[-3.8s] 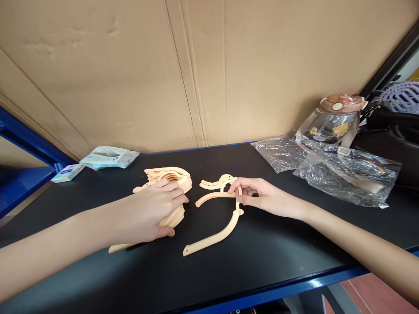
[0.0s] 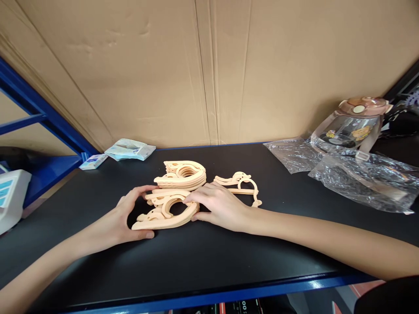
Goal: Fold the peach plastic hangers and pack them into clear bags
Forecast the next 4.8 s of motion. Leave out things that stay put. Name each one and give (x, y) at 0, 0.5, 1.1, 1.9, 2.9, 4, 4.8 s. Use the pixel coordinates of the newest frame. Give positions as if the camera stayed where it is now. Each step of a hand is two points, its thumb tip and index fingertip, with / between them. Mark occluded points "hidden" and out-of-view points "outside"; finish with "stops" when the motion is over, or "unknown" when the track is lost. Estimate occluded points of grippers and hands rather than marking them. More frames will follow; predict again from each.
peach folding hanger: (250, 195) (250, 195) (250, 195) (250, 195) (251, 198) (255, 191) (247, 212)
stack of folded peach hangers: (169, 210) (169, 211) (167, 211) (168, 206) (177, 198) stops
left hand: (154, 225)/(155, 187) (155, 231)/(155, 192) (153, 223)/(154, 194) (153, 217)/(155, 190) (204, 202)/(209, 180) (215, 200)/(230, 193) (244, 206)/(255, 217)
right hand: (192, 217)/(186, 204) (186, 221)/(186, 203) (184, 222)/(184, 205) (188, 212)/(188, 201) (250, 191)/(270, 196) (258, 176)/(253, 167) (251, 193)/(243, 197)

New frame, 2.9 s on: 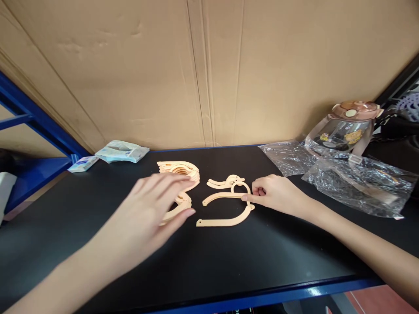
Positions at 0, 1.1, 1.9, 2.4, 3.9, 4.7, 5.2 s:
peach folding hanger: (244, 203) (247, 197) (237, 219) (238, 227) (231, 217) (236, 227) (237, 233)
left hand: (192, 209)/(198, 185) (205, 205)/(221, 198) (234, 212)/(246, 224) (243, 229)/(251, 222) (235, 211)/(247, 220) (238, 221)/(255, 238) (241, 228)/(255, 245)
right hand: (243, 196)/(262, 201) (250, 181)/(246, 171) (241, 199)/(235, 203) (248, 218)/(237, 218) (256, 177)/(252, 185) (253, 184)/(249, 191) (251, 187)/(247, 195)

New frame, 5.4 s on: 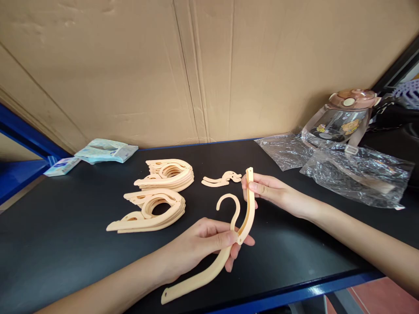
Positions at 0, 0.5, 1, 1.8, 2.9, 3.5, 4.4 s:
peach folding hanger: (236, 237) (235, 231) (232, 225) (246, 216) (264, 210) (266, 207) (248, 214)
small peach hanger extension arm: (219, 183) (219, 183) (219, 183) (219, 183) (219, 183) (219, 183) (238, 176)
left hand: (245, 232)/(257, 249) (243, 231)/(252, 243) (234, 217)/(241, 245) (240, 236)/(241, 202) (228, 223)/(238, 217) (226, 220)/(235, 210) (223, 177)/(233, 176)
right hand: (247, 184)/(245, 194) (244, 181)/(244, 193) (245, 178)/(245, 190) (248, 178)/(248, 186) (253, 193)/(245, 194) (256, 191)/(247, 191) (247, 229)/(235, 217)

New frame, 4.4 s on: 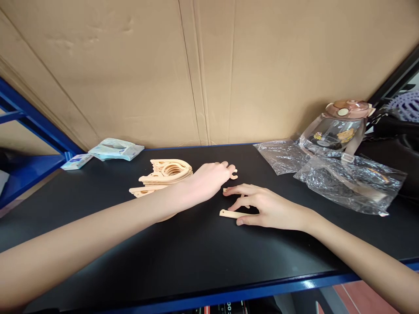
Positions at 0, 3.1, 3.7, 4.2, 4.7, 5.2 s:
peach folding hanger: (239, 212) (255, 207) stops
small peach hanger extension arm: (232, 177) (222, 215) stops
left hand: (219, 177)/(228, 178) (220, 218)/(217, 225) (221, 219)/(218, 223) (222, 219)/(219, 224) (222, 219)/(219, 224) (220, 217)/(214, 227)

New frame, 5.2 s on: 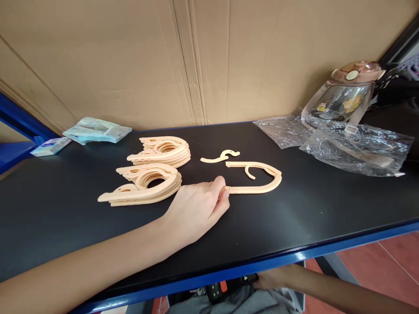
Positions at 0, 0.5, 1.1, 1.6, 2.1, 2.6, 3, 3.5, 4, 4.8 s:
peach folding hanger: (263, 177) (250, 177) (242, 184) (241, 184) (243, 186) (244, 188) (245, 190) (267, 184) (267, 192) (265, 194)
small peach hanger extension arm: (227, 188) (224, 185) (221, 186) (222, 187) (224, 188) (226, 186) (226, 184) (227, 182) (238, 188) (228, 198)
left hand: (222, 191)/(216, 201) (227, 187)/(217, 195) (231, 197)/(215, 197) (230, 190)/(216, 197) (231, 190)/(215, 199) (235, 196)/(220, 200) (235, 202)/(221, 200) (220, 190)/(240, 196) (229, 203)/(243, 209) (239, 218)/(241, 188)

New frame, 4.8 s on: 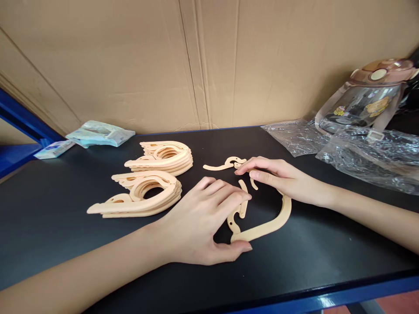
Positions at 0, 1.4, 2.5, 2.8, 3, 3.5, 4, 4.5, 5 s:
peach folding hanger: (280, 214) (240, 199) (232, 199) (227, 198) (226, 198) (224, 195) (206, 184) stops
small peach hanger extension arm: (234, 215) (231, 179) hidden hidden hidden hidden hidden hidden hidden
small peach hanger extension arm: (225, 165) (225, 165) (237, 157) (250, 176) (250, 176) (254, 171) (248, 181) (275, 197) (268, 189)
left hand: (248, 242)/(250, 204) (242, 212)/(238, 192) (241, 213)/(234, 190) (237, 206)/(228, 186) (239, 209)/(227, 186) (234, 204)/(229, 184) (237, 213)/(246, 210) (235, 212)/(236, 210) (235, 207)/(236, 205)
right hand: (250, 173)/(236, 174) (248, 197)/(243, 187) (251, 171)/(247, 155) (262, 160)/(254, 161) (268, 167)/(251, 178) (270, 169)/(252, 175) (257, 189)/(248, 185) (256, 183)/(261, 188) (256, 194)/(271, 201)

